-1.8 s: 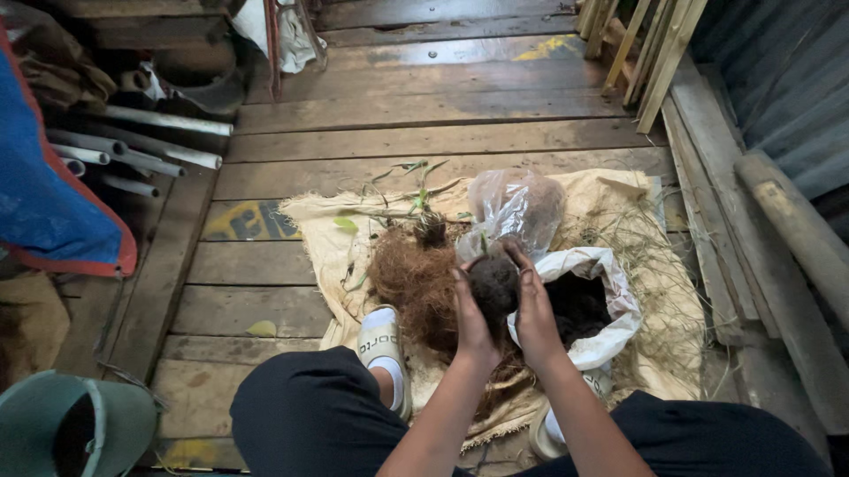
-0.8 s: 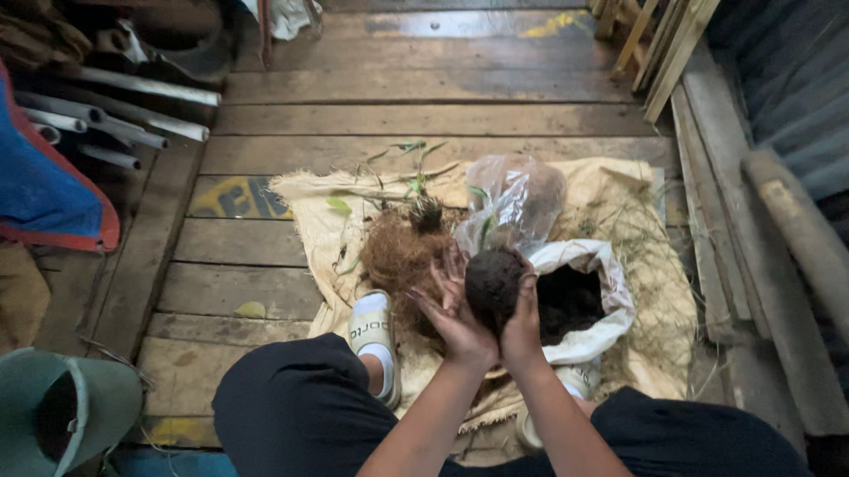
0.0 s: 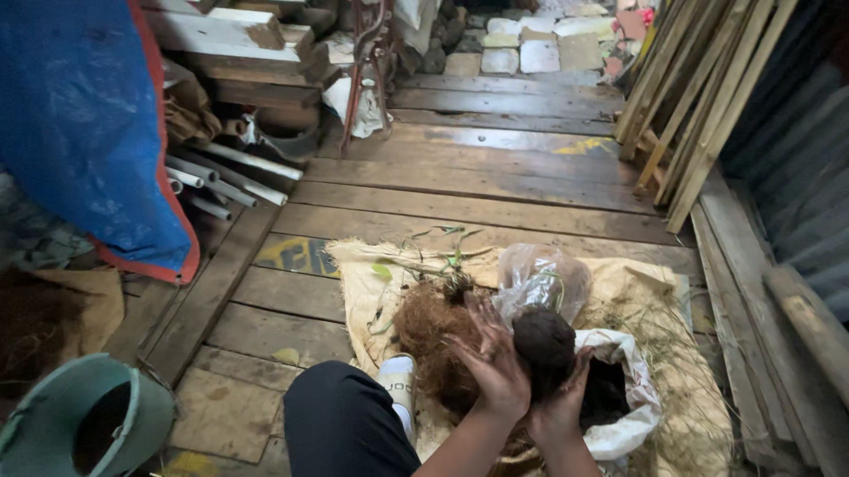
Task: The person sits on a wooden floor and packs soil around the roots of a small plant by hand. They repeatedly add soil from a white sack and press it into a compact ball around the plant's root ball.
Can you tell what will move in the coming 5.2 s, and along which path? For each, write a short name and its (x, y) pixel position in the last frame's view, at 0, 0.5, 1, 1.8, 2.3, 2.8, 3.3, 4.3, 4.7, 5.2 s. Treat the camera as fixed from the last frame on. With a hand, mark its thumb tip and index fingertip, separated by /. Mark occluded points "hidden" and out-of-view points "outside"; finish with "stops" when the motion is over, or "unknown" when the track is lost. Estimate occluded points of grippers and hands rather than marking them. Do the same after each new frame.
dark soil ball with small green plant: (544, 344) (541, 352) (518, 354) (508, 363) (507, 367) (509, 368) (512, 371) (512, 365) (507, 366) (505, 366)
left hand: (439, 338)/(464, 292) (514, 334)/(505, 288) (505, 350)/(511, 333) (500, 359)/(504, 340) (494, 360)/(503, 345) (490, 357)/(505, 343) (491, 356)/(506, 348) (493, 350)/(506, 348) (485, 350)/(501, 349) (484, 352)/(500, 347)
right hand: (589, 351)/(545, 327) (583, 346)/(532, 326) (525, 365)/(533, 342) (531, 361)/(520, 344) (517, 371)/(514, 353) (541, 375)/(528, 341) (531, 369)/(530, 350) (503, 377)/(525, 345) (509, 371)/(519, 346) (533, 368)/(514, 345)

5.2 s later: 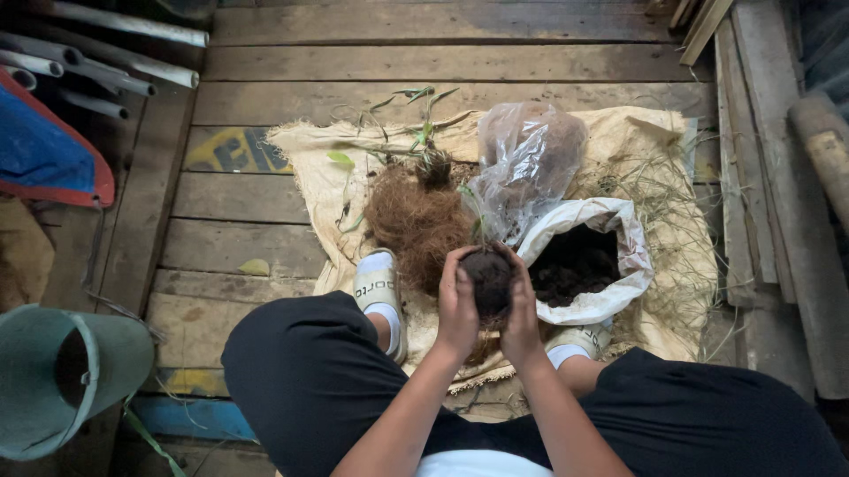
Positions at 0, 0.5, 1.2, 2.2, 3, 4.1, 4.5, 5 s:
dark soil ball with small green plant: (487, 280) (498, 282) (496, 280) (509, 289) (535, 298) (588, 313) (571, 241) (521, 160)
left hand: (461, 272)/(481, 256) (483, 268)/(492, 253) (444, 269)/(485, 239) (481, 286)/(495, 251) (514, 310)/(528, 250) (548, 318)/(594, 247) (523, 219)/(563, 173) (471, 116)/(526, 107)
right hand: (520, 281)/(498, 250) (526, 278)/(509, 249) (487, 290)/(504, 261) (505, 287)/(512, 264) (546, 287)/(540, 270) (629, 299)/(604, 260) (680, 235)/(623, 150) (590, 149)/(540, 93)

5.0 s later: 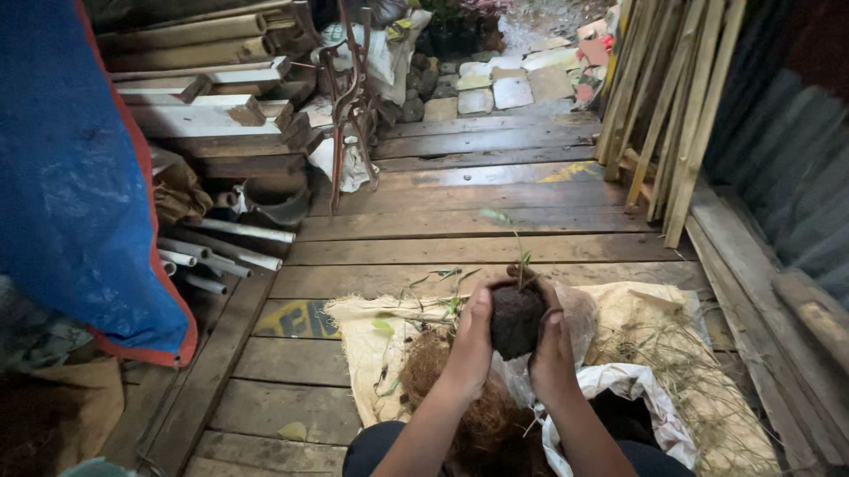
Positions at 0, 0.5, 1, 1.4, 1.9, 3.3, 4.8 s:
left hand: (480, 291)/(515, 285) (482, 301)/(508, 295) (484, 309)/(521, 301) (533, 341)/(518, 298) (556, 348)/(520, 294) (538, 336)/(520, 303) (488, 313)/(499, 300)
right hand: (557, 309)/(525, 276) (537, 310)/(525, 284) (555, 318)/(527, 306) (565, 315)/(546, 298) (574, 312)/(550, 297) (559, 317)/(532, 301) (509, 344)/(519, 305)

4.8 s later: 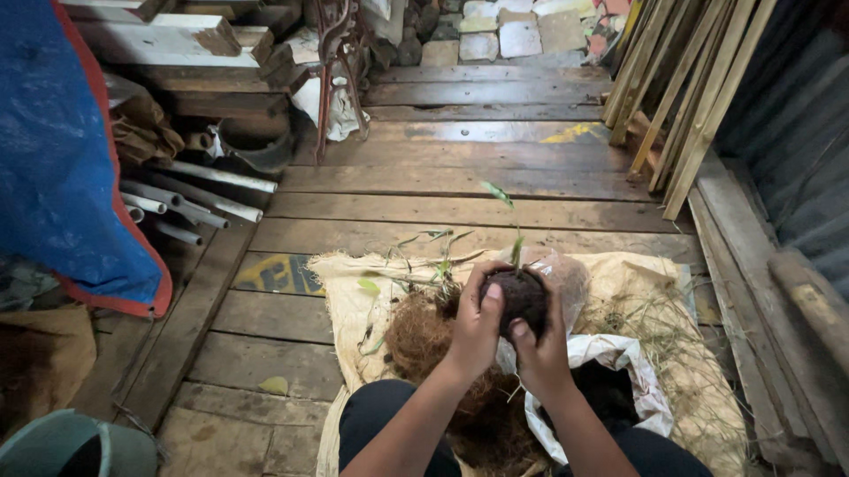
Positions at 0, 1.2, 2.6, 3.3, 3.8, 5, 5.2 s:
dark soil ball with small green plant: (517, 301) (525, 309) (536, 318) (543, 313) (534, 312) (555, 285) (520, 299)
left hand: (497, 287)/(509, 271) (488, 290)/(518, 267) (502, 302)/(531, 266) (505, 297)/(537, 275) (523, 300)/(522, 281) (488, 281)/(505, 266) (476, 279)/(521, 272)
right hand: (519, 323)/(531, 277) (517, 329)/(528, 286) (581, 309)/(544, 281) (587, 314)/(563, 275) (579, 312)/(575, 278) (536, 305)/(567, 261) (494, 328)/(535, 270)

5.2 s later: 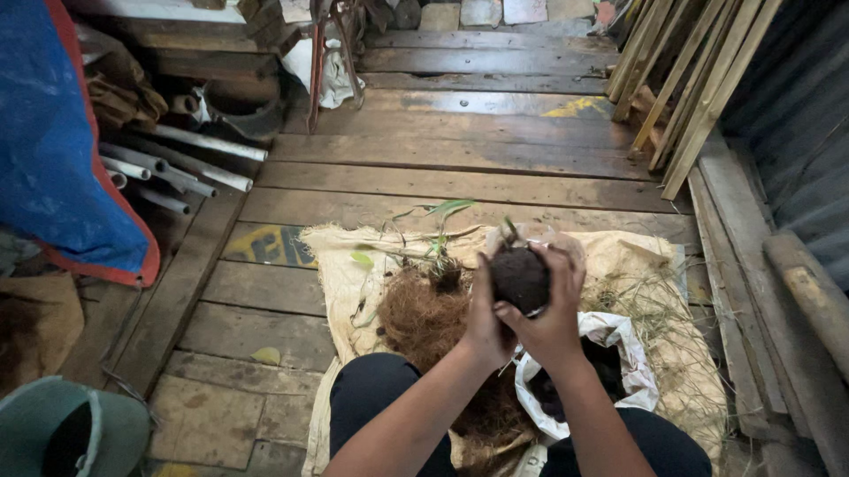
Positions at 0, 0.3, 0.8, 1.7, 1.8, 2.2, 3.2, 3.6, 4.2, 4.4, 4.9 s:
dark soil ball with small green plant: (519, 278) (515, 276) (515, 278) (512, 292) (513, 293) (517, 292) (527, 272) (558, 276) (502, 296) (505, 300) (513, 312)
left hand: (475, 257)/(521, 250) (483, 254)/(504, 247) (504, 267)/(514, 252) (499, 275)/(512, 264) (501, 274)/(515, 262) (497, 271)/(514, 259) (483, 265)/(514, 237) (478, 277)/(516, 244) (452, 263)/(509, 260) (455, 264)/(515, 267) (463, 275)/(513, 276)
right hand: (492, 306)/(536, 248) (506, 299)/(535, 244) (512, 299)/(537, 253) (537, 307)/(533, 267) (535, 308)/(536, 270) (526, 313)/(539, 268) (566, 274)/(549, 246) (534, 286)/(569, 248) (582, 294)/(571, 240) (593, 279)/(589, 244) (587, 275)/(585, 246)

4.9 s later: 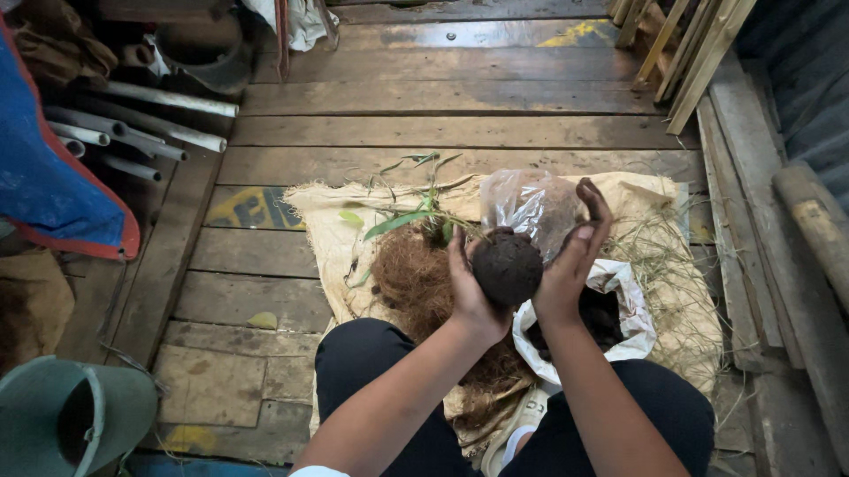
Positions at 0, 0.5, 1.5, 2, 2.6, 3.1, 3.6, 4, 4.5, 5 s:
dark soil ball with small green plant: (507, 268) (498, 271) (527, 266) (517, 270) (523, 250) (548, 248) (489, 209) (528, 235) (539, 235) (548, 244)
left hand: (451, 231)/(506, 229) (434, 231)/(489, 216) (478, 229)/(498, 225) (463, 222)/(521, 218) (471, 243)/(488, 187) (563, 287)/(531, 211) (495, 230)/(472, 188) (545, 280)/(516, 201) (530, 264)/(523, 207) (537, 272)/(528, 214)
right hand: (586, 226)/(585, 192) (558, 256)/(515, 215) (634, 269)/(604, 197) (601, 274)/(572, 197) (575, 230)/(553, 200) (621, 224)/(598, 186) (546, 231)/(520, 224) (571, 230)/(541, 203) (576, 230)/(557, 198) (589, 230)/(555, 209)

